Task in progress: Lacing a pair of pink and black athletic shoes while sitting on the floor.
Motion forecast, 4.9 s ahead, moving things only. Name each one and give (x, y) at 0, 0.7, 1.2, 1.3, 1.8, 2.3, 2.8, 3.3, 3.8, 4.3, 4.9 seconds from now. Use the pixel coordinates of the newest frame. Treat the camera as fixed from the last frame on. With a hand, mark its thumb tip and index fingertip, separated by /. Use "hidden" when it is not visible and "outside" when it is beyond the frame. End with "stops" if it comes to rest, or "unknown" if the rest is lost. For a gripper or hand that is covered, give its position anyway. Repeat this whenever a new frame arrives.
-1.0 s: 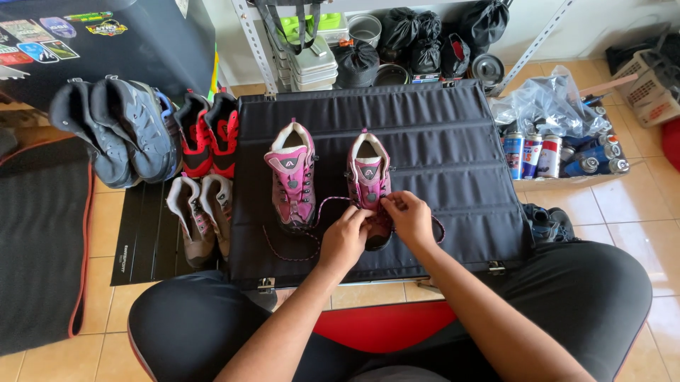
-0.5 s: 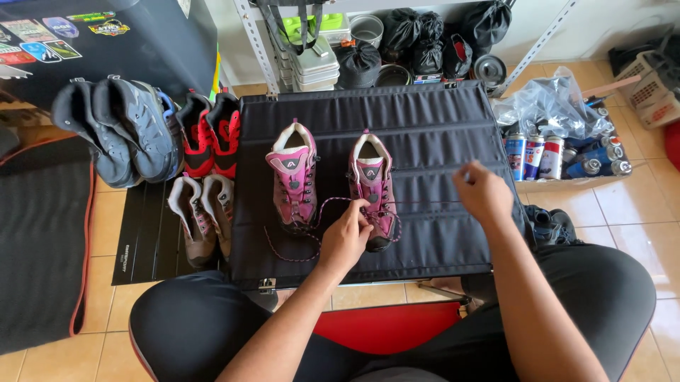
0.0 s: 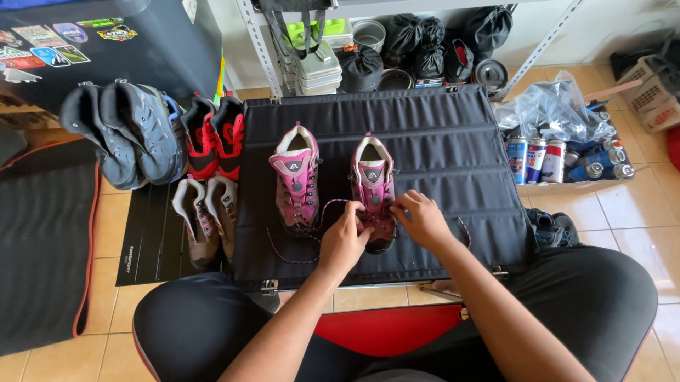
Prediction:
pink and black speckled shoelace: (378, 214) (375, 214) (374, 215) (374, 215) (376, 214) (370, 202) (357, 205) (370, 206) (363, 207) (365, 213) (371, 213)
left hand: (372, 232)/(363, 210) (371, 231)/(353, 197) (353, 220)/(350, 224) (350, 222)/(351, 226) (362, 227)/(365, 201) (341, 199)/(340, 200) (309, 192)/(311, 202) (353, 211)/(361, 202) (345, 202)/(349, 199) (354, 210)/(352, 208) (357, 209)/(356, 210)
right hand: (393, 210)/(398, 207) (399, 209)/(401, 193) (397, 215)/(401, 211) (398, 216)/(403, 214) (397, 228)/(409, 235) (423, 199)/(423, 200) (425, 194)/(418, 191) (381, 214)/(386, 209) (371, 221)/(371, 202) (369, 229)/(374, 224) (385, 217)/(393, 199)

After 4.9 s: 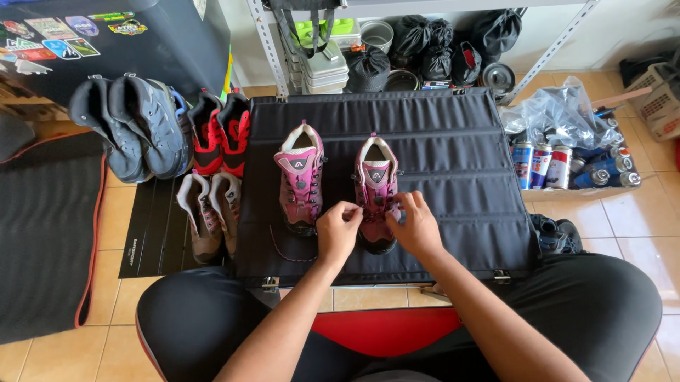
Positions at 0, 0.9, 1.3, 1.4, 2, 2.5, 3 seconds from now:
pink and black speckled shoelace: (374, 214) (371, 210) (369, 208) (370, 207) (379, 205) (392, 205) (377, 205)
left hand: (360, 210)/(359, 211) (362, 202)/(357, 201) (361, 198)/(358, 198) (361, 194)/(358, 192) (371, 220)/(371, 198) (366, 226)/(365, 199) (359, 216)/(366, 197)
right hand: (389, 218)/(397, 201) (383, 229)/(389, 212) (382, 229)/(389, 214) (381, 229)/(388, 213) (413, 185)/(402, 195) (460, 191)/(466, 195) (386, 211)/(393, 202)

